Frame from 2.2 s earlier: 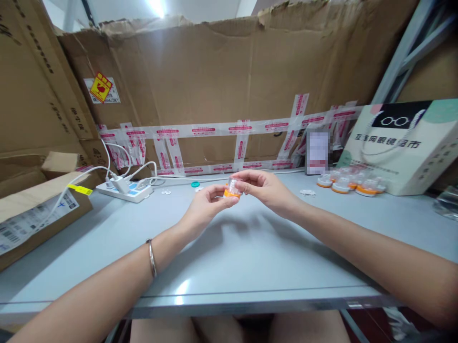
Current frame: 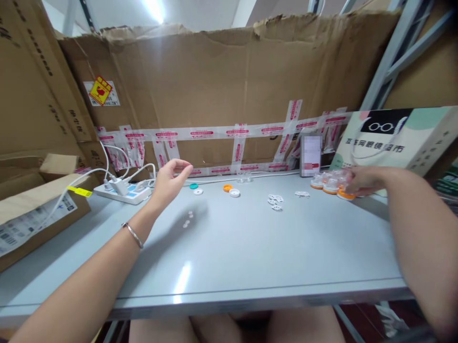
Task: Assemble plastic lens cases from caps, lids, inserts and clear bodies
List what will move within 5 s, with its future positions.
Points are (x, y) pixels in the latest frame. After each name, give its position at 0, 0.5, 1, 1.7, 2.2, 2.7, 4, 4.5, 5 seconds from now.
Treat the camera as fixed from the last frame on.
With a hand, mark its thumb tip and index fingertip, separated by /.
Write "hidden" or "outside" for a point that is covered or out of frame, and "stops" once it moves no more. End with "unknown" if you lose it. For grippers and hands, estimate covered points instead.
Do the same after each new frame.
round white lid: (235, 192) (235, 192) (235, 192) (230, 213) (232, 214) (234, 214) (226, 217) stops
white gear disc: (198, 191) (198, 191) (198, 191) (198, 191) (198, 192) (233, 212) (226, 216) (225, 214) hidden
left hand: (194, 168)/(191, 168) (165, 193)/(169, 193) (212, 199)/(217, 200) (183, 201)/(185, 200) (195, 195)/(198, 196) (227, 213)/(231, 218) (156, 221)/(157, 223) (211, 206)/(212, 209) (224, 210)/(224, 214)

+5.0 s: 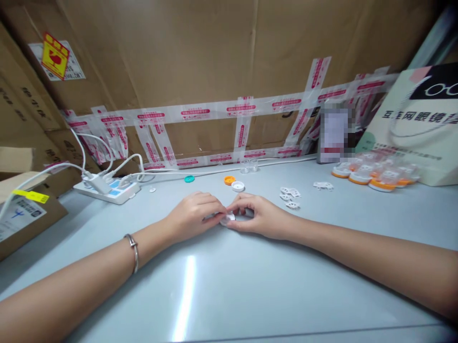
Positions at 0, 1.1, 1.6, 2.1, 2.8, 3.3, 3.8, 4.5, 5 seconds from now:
tiny white gear: (181, 222) (181, 222) (181, 222) (181, 222) (181, 222) (183, 219) (186, 220) (222, 214) (222, 217)
left hand: (224, 214)/(224, 217) (221, 221)/(229, 223) (220, 223)/(227, 226) (218, 224)/(227, 228) (168, 215)/(178, 213) (181, 218)/(185, 215) (185, 220)/(188, 218) (219, 218)/(221, 220) (216, 222)/(224, 225)
right hand: (226, 225)/(221, 217) (229, 227)/(230, 220) (228, 227)/(230, 225) (228, 227)/(231, 226) (229, 228)/(226, 211) (230, 227)/(223, 207) stops

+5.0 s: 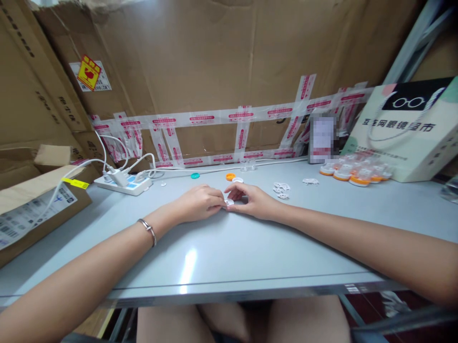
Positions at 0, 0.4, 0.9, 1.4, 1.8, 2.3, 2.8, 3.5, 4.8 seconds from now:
tiny white gear: hidden hidden (198, 204) (227, 191) (230, 200) (230, 203) hidden hidden hidden
left hand: (221, 206)/(226, 210) (203, 203)/(202, 204) (196, 206)/(198, 208) (227, 191)/(225, 190) (231, 209)/(230, 200) (230, 211)/(229, 204) (230, 212)/(229, 204) (230, 212)/(230, 204) (235, 215)/(224, 202)
right hand: (228, 210)/(225, 196) (226, 209)/(226, 195) (230, 194)/(230, 187) (229, 194)/(225, 194) (234, 201)/(231, 205) (235, 204)/(232, 209) (234, 205)/(231, 211) (238, 208)/(231, 210) (231, 203)/(227, 194)

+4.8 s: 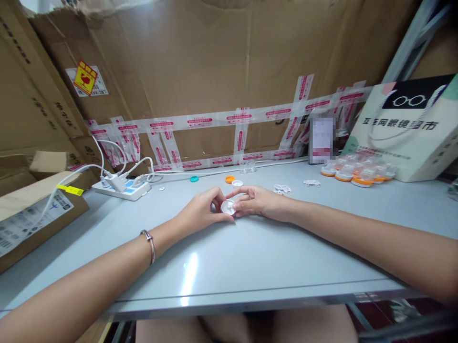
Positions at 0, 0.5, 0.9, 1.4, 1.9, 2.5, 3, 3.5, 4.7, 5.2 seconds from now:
round white lid: (228, 208) (229, 206) (229, 209) (230, 210) (230, 210) (231, 194) stops
white gear disc: (228, 207) (229, 205) (229, 208) (230, 210) (230, 209) (231, 193) (231, 195) hidden hidden hidden
orange cap: (230, 179) (230, 179) (230, 179) (230, 179) (227, 174) (223, 189) (224, 192) (226, 193) stops
left hand: (235, 220)/(224, 207) (233, 214)/(226, 205) (232, 217)/(227, 208) (222, 188)/(221, 181) (230, 179)/(232, 176) (224, 199)/(225, 186) (225, 197)/(225, 189) (225, 199)/(226, 190) (226, 201)/(229, 193) (227, 201)/(230, 191)
right hand: (231, 208)/(226, 198) (232, 205)/(230, 199) (236, 190)/(237, 190) (243, 182)/(243, 181) (232, 218)/(229, 207) (230, 203)/(226, 189) (229, 206)/(229, 192) (228, 206)/(229, 195) (227, 209)/(227, 199) (228, 207)/(226, 194)

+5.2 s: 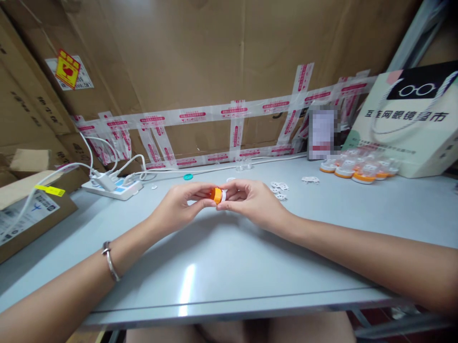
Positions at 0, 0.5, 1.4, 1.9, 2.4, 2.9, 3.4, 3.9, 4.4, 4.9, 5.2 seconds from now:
round white lid: (223, 196) (222, 199) (215, 207) (216, 213) (211, 207) (209, 206) (205, 210) stops
orange cap: (218, 195) (218, 198) (211, 204) (213, 208) (208, 203) (205, 201) (202, 206) stops
white lens holder insert: (309, 179) (309, 179) (309, 179) (309, 179) (305, 179) (299, 177) (220, 186) (213, 188) (212, 190) stops
white lens basket cover: hidden hidden hidden hidden hidden hidden hidden hidden (272, 188) (268, 183) (264, 180)
left hand: (216, 202)/(220, 190) (215, 203)/(220, 197) (216, 211)/(222, 202) (216, 215)/(222, 210) (213, 209)/(216, 204) (211, 207)/(214, 203) (217, 203)/(220, 184) (208, 193)/(210, 194) (207, 194)/(208, 195) stops
right hand: (217, 208)/(216, 193) (216, 211)/(219, 197) (215, 212)/(218, 199) (227, 189)/(229, 188) (310, 179)/(306, 173) (296, 174)/(299, 175) (221, 183)/(225, 177) (245, 166)/(251, 165) (266, 188)/(271, 185) (260, 180)/(262, 178) (261, 179)/(265, 176)

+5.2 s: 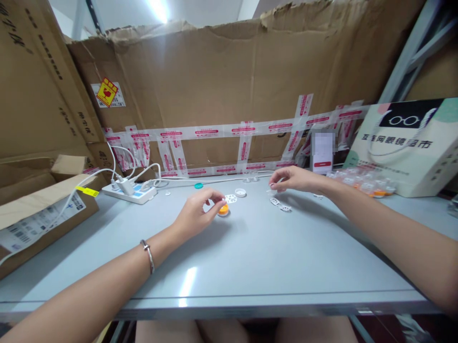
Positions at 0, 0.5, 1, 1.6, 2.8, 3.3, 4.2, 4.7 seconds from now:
white lens basket cover: (272, 191) (268, 194) (269, 195) (267, 196) (236, 193) (233, 194) (234, 201) (237, 204)
right hand: (270, 190)/(272, 188) (270, 194)/(270, 192) (273, 197)/(272, 194) (266, 193)/(262, 187) (237, 197)/(232, 189) (237, 198)/(230, 193) (238, 209)/(237, 200) (238, 213)/(238, 204)

